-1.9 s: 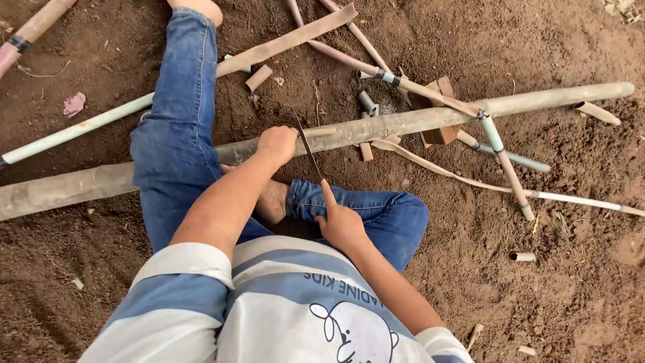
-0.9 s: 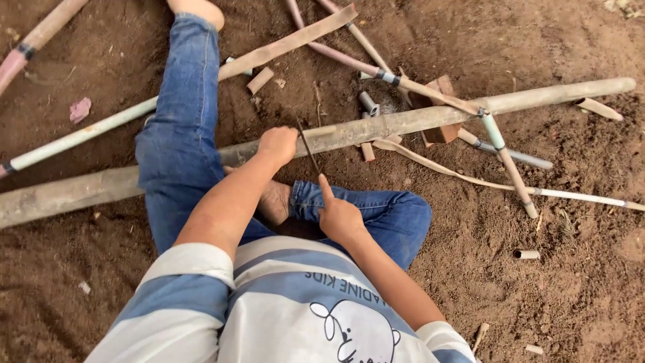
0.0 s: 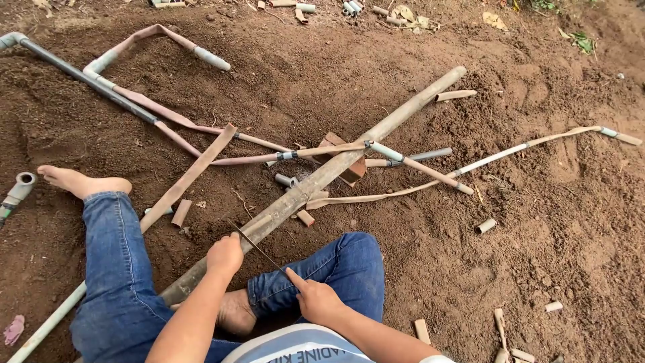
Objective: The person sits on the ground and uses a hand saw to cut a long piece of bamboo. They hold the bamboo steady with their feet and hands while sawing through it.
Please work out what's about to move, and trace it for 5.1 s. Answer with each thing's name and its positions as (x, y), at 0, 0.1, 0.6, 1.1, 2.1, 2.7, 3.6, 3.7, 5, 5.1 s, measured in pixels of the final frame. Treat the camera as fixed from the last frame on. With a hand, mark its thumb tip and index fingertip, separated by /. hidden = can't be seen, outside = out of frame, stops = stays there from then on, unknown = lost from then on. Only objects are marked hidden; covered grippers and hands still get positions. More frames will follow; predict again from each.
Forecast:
thin dark saw blade: (258, 248) (254, 245) (259, 252) (256, 251) (244, 248) (246, 250) (244, 249) (250, 256) (255, 259) (258, 262)
left hand: (235, 246)/(234, 242) (235, 245)/(233, 242) (239, 248)/(237, 246) (242, 254)/(244, 253) (235, 255)/(236, 253) (233, 254)/(234, 252) (234, 258)/(235, 259) (234, 257)/(236, 258) (241, 258)/(243, 260) (240, 257)/(240, 260)
right hand: (301, 297)/(289, 268) (297, 290)/(284, 267) (300, 297)/(286, 265) (295, 301)/(285, 267) (283, 299)/(273, 261) (282, 304)/(273, 265) (278, 305)/(270, 264) (284, 313)/(277, 270) (291, 314)/(282, 272) (295, 318)/(285, 275)

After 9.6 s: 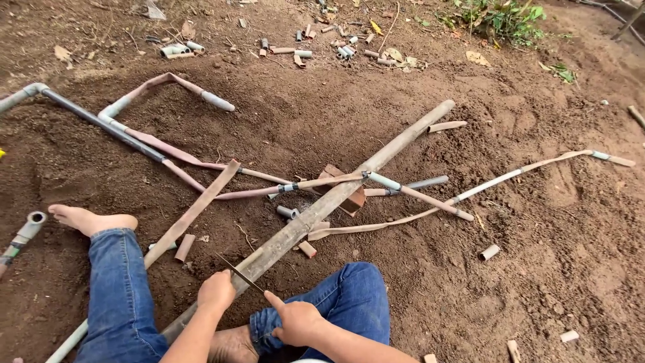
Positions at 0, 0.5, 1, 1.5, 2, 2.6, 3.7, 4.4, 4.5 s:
left hand: (225, 285)/(228, 276) (223, 286)/(226, 276) (224, 284)/(225, 281) (220, 283)/(223, 280) (222, 281)/(224, 279) (221, 282)/(223, 280) (219, 285)/(221, 279) (217, 287)/(219, 285) (217, 289)/(219, 277)

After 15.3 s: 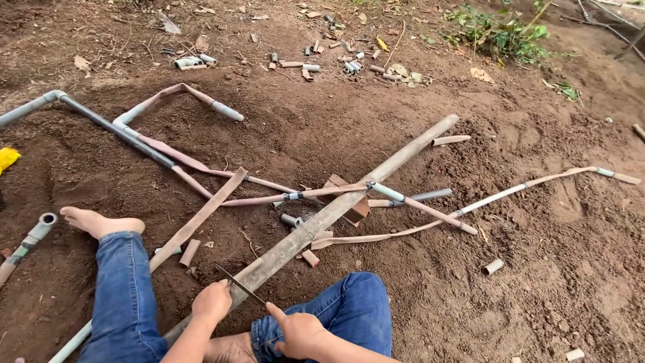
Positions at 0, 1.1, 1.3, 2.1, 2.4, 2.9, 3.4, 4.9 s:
thin dark saw blade: (242, 285) (241, 288) (244, 285) (248, 290) (242, 283) (246, 286) (243, 289) (262, 277)
short thin tan stick: (245, 272) (244, 272) (248, 270) (248, 272) (248, 271) (248, 271) (246, 271) (273, 268)
left hand: (226, 288)/(227, 285) (228, 291)/(226, 296) (229, 296)/(230, 292) (230, 288)/(231, 292) (229, 289)/(231, 293) (231, 288)/(233, 292) (227, 292)/(228, 292) (254, 279)/(252, 281)
right hand: (280, 348)/(272, 302) (280, 346)/(271, 300) (282, 349)/(273, 300) (285, 350)/(275, 304) (279, 341)/(270, 296) (281, 346)/(273, 300) (282, 347)/(271, 302) (289, 337)/(290, 299)

